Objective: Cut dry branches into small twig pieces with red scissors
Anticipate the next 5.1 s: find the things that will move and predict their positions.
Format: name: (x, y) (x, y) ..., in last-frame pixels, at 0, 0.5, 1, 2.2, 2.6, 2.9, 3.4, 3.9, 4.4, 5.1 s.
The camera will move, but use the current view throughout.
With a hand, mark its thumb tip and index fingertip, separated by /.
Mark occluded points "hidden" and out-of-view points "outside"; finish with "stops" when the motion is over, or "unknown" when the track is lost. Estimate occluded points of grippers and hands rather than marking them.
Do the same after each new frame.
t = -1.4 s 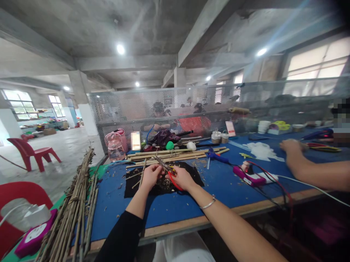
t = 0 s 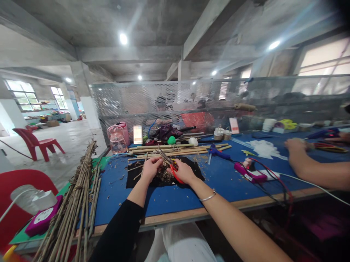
left hand: (163, 160)/(163, 159) (165, 161)/(164, 160) (164, 160)/(163, 161) (164, 160)/(164, 160) (163, 159)/(163, 160) (163, 159)/(163, 160) (162, 158)/(163, 160) (162, 159)/(163, 160) (162, 159)/(163, 160) (144, 162)/(143, 163)

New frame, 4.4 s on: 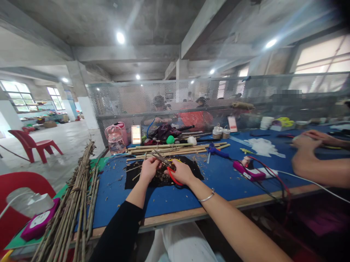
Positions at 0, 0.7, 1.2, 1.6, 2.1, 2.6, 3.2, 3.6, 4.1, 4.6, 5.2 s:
red-handled scissors: (168, 167) (173, 162) (173, 162) (173, 163) (174, 162) (175, 160) (177, 159) (180, 158) (174, 160) (172, 165) (172, 165)
thin dry twig: hidden hidden hidden hidden (151, 153) (158, 149) (158, 150) (151, 152) (164, 156) (167, 162) (167, 162)
left hand: (161, 159)/(162, 160) (143, 162)/(142, 164) (141, 166)/(140, 163) (147, 171)/(145, 169) (152, 156)/(151, 154) (165, 155)/(163, 153) (161, 155)/(163, 162) (156, 156)/(154, 150) (166, 156)/(167, 157) (169, 163)/(170, 166) (168, 162)/(169, 164)
right hand: (166, 171)/(172, 167) (171, 166)/(176, 166) (170, 167)/(175, 167) (170, 167)/(175, 167) (170, 165)/(175, 166) (171, 164)/(171, 161) (173, 164)/(175, 163) (174, 161)/(177, 161) (171, 164)/(174, 163) (168, 171)/(175, 162) (168, 169)/(176, 167)

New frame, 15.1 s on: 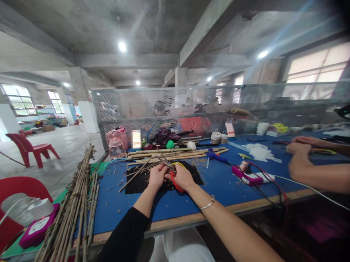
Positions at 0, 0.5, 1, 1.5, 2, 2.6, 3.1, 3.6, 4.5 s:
left hand: (168, 166)/(169, 166) (166, 166)/(168, 167) (168, 167)/(168, 166) (167, 169)/(169, 169) (166, 168)/(168, 168) (167, 169)/(168, 169) (164, 167)/(166, 172) (166, 168)/(168, 172) (164, 168)/(167, 168)

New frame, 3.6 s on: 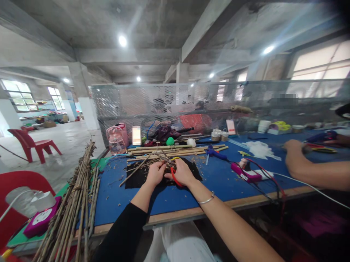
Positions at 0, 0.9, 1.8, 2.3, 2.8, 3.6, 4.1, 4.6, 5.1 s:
right hand: (168, 173)/(172, 164) (167, 172)/(176, 170) (166, 173)/(173, 166) (166, 172)/(174, 167) (166, 171)/(174, 168) (166, 174)/(172, 164) (166, 172)/(173, 167) (166, 173)/(174, 166) (166, 173)/(174, 169)

